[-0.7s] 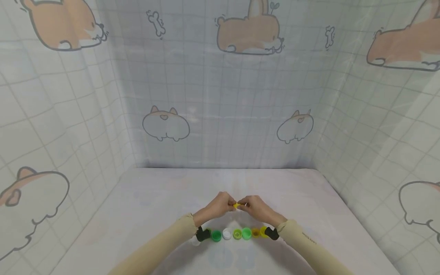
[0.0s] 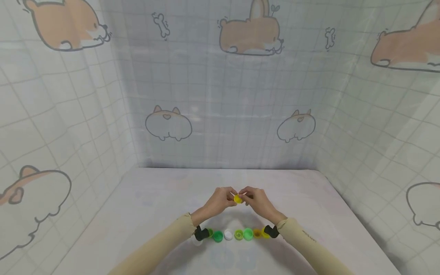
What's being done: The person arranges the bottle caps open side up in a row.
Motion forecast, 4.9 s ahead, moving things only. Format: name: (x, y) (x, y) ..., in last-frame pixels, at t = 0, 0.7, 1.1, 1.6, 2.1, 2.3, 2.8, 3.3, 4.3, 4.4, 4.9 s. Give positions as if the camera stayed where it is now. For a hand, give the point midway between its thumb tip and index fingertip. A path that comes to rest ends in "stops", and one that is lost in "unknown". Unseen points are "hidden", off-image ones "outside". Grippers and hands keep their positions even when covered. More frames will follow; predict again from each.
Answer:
small yellow bottle cap: (238, 199) (237, 204) (237, 209) (246, 211) (265, 214) (270, 217) (278, 231) stops
left hand: (232, 202) (231, 209) (231, 214) (241, 216) (259, 220) (264, 223) (271, 236) (271, 239) (266, 237) stops
right hand: (234, 198) (232, 209) (232, 212) (242, 215) (261, 218) (267, 221) (275, 234) (274, 237) stops

